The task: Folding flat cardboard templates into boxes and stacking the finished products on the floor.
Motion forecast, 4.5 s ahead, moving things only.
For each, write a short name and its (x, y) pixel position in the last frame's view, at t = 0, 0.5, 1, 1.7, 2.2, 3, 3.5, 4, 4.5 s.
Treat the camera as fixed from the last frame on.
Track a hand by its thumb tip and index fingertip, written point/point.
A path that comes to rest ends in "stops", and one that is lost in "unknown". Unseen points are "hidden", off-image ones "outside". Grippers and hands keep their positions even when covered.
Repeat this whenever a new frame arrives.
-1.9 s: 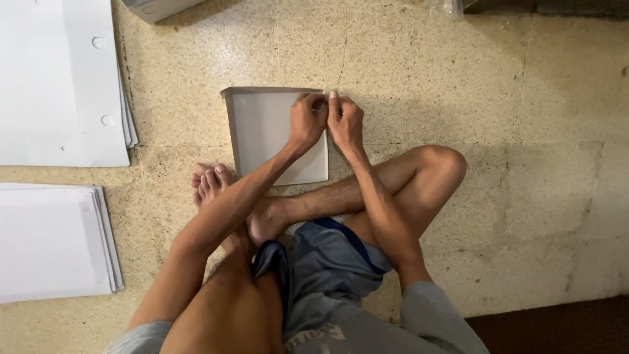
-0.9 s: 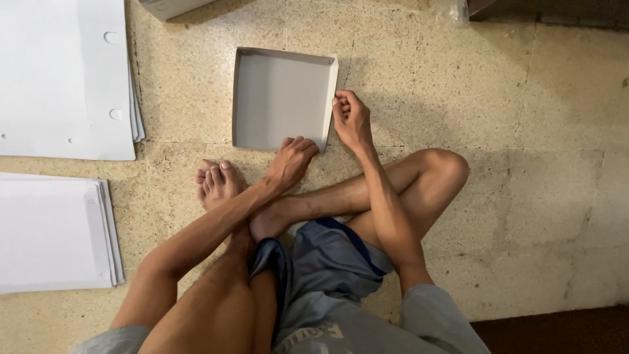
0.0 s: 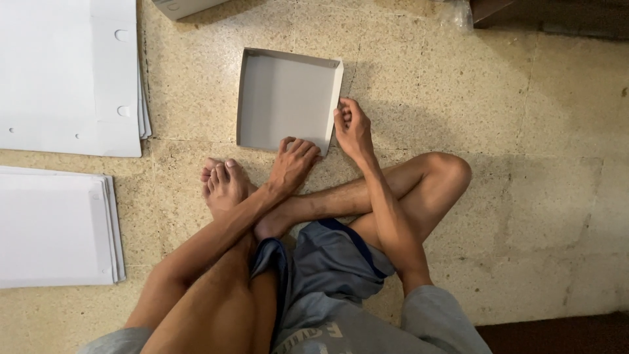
shallow white cardboard box lid: (288, 101) (288, 105) (288, 97) (282, 92) (281, 94) (281, 94) (284, 99) (271, 109) (273, 100)
left hand: (320, 156)/(317, 153) (246, 160)/(240, 144) (249, 145)/(249, 146) (239, 143)/(242, 139) (243, 142)/(245, 145) (244, 142)/(246, 143) (233, 133)/(210, 111) (231, 130)/(211, 109) (333, 126)/(339, 126)
right hand: (335, 112)/(340, 104) (315, 167)/(318, 153) (323, 147)/(320, 148) (323, 143)/(320, 140) (323, 141)/(319, 144) (324, 139)/(320, 144) (302, 160)/(302, 161) (321, 139)/(324, 129) (337, 132)/(339, 126)

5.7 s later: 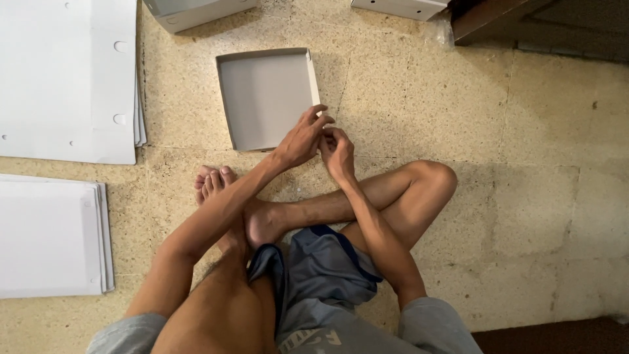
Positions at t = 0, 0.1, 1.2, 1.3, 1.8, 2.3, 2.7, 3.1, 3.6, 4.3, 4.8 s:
shallow white cardboard box lid: (267, 99) (271, 94) (270, 89) (270, 89) (272, 90) (274, 90) (274, 94) (272, 93) (281, 102) stops
left hand: (317, 133)/(330, 123) (310, 143)/(318, 123) (296, 148)/(296, 146) (297, 148)/(297, 145) (297, 149)/(300, 146) (300, 151)/(303, 149) (301, 151)/(303, 148) (297, 151)/(301, 146) (300, 181)/(297, 168) (237, 176)/(233, 161) (230, 176)/(228, 159)
right hand: (321, 136)/(321, 136) (318, 136)/(319, 137) (307, 145)/(304, 151) (307, 145)/(304, 151) (306, 144)/(304, 151) (309, 145)/(307, 152) (310, 146)/(305, 152) (303, 145)/(302, 153) (306, 155)/(314, 165) (304, 153)/(312, 161) (305, 153)/(312, 161)

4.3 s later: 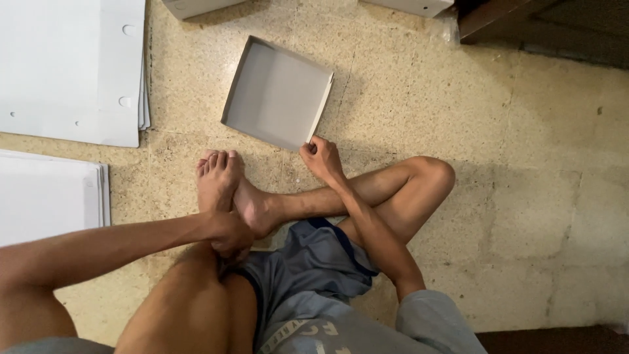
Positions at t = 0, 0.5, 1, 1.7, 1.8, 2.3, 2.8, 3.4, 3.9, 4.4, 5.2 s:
shallow white cardboard box lid: (277, 93) (280, 96) (276, 107) (276, 110) (275, 108) (277, 108) (279, 108) (279, 108) (281, 108) (280, 107) (283, 92)
left hand: (238, 168)/(235, 154) (231, 169)/(230, 152) (232, 167)/(228, 152) (245, 135)/(226, 127) (246, 139)/(227, 136) (238, 147)/(229, 143) (238, 150)/(234, 150) (242, 148)/(236, 152) (242, 147)/(236, 152) (239, 146)/(234, 152) (243, 140)/(236, 125)
right hand: (306, 148)/(313, 157) (307, 148)/(312, 157) (311, 151)/(318, 159) (315, 150)/(323, 157) (313, 148)/(321, 156) (314, 150)/(321, 162) (317, 150)/(325, 162) (319, 147)/(325, 159) (320, 148)/(326, 158) (320, 148)/(327, 162) (314, 142)/(325, 132)

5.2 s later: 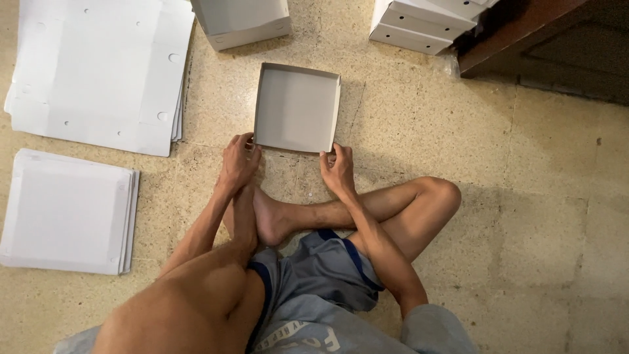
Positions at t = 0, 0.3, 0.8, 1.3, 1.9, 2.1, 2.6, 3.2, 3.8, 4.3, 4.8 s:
shallow white cardboard box lid: (297, 108) (299, 106) (345, 100) (383, 103) (353, 96) (336, 97) (288, 180) (271, 125) (262, 98) (263, 98) (268, 99)
deep cardboard box base: (243, 22) (243, 22) (243, 22) (254, 48) (259, 145) stops
left hand: (259, 149)/(254, 136) (263, 146)/(255, 134) (245, 45)/(250, 16) (264, 101)/(274, 101) (271, 136)/(277, 131) (241, 106)/(272, 126) (242, 138)/(266, 135) (226, 120)/(221, 102) (231, 97)/(219, 87) (229, 94)/(221, 82) (228, 116)/(220, 110)
right hand: (322, 153)/(332, 146) (330, 139)/(336, 143) (372, 144)/(368, 139) (402, 160)/(404, 152) (378, 161)/(383, 148) (369, 161)/(377, 143) (352, 148)/(343, 132) (350, 123)/(336, 117) (303, 111)/(309, 100) (301, 117)/(309, 104) (313, 123)/(317, 113)

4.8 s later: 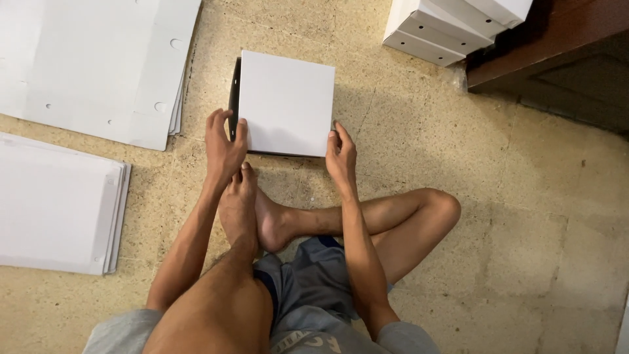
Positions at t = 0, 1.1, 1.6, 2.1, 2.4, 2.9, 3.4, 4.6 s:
shallow white cardboard box lid: (286, 103) (287, 101) (286, 102) (284, 105) (282, 107) (279, 112) (277, 113) (284, 113)
left hand: (241, 119)/(231, 110) (240, 122)/(240, 119) (235, 125)/(235, 120) (239, 130)/(234, 133) (237, 136)/(233, 138) (242, 149)/(235, 154) (240, 151)/(235, 156) (256, 162)/(240, 160)
right hand: (331, 133)/(335, 122) (326, 138)/(331, 130) (318, 144)/(331, 129) (317, 148)/(332, 125) (317, 150)/(331, 124) (323, 148)/(329, 125) (321, 149)/(327, 125) (330, 156)/(331, 134)

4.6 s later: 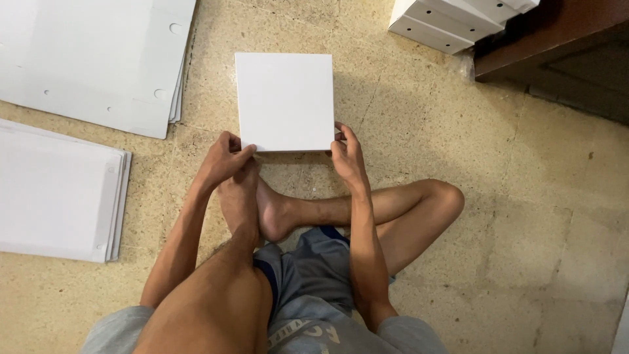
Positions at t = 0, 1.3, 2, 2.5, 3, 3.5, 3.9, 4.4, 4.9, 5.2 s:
shallow white cardboard box lid: (286, 101) (272, 89) (286, 81) (300, 72) (336, 23) outside outside outside stops
deep cardboard box base: hidden (295, 140) (295, 132) hidden hidden hidden hidden outside stops
closed white box with holes: (503, 6) (503, 6) (503, 6) (503, 6) (503, 6) (503, 6) (503, 6) (503, 6) outside outside
left hand: (257, 152)/(240, 149) (245, 90)/(191, 83) (276, 95)/(238, 71) (282, 81)/(252, 54) (313, 36)/outside (341, 4)/outside outside outside outside outside
right hand: (333, 146)/(334, 123) (323, 131)/(320, 136) (334, 118)/(335, 111) (283, 122)/(289, 95) (313, 75)/(323, 46) (342, 36)/(352, 12) (351, 20)/outside (466, 11)/outside (552, 6)/(557, 6) (561, 7)/outside

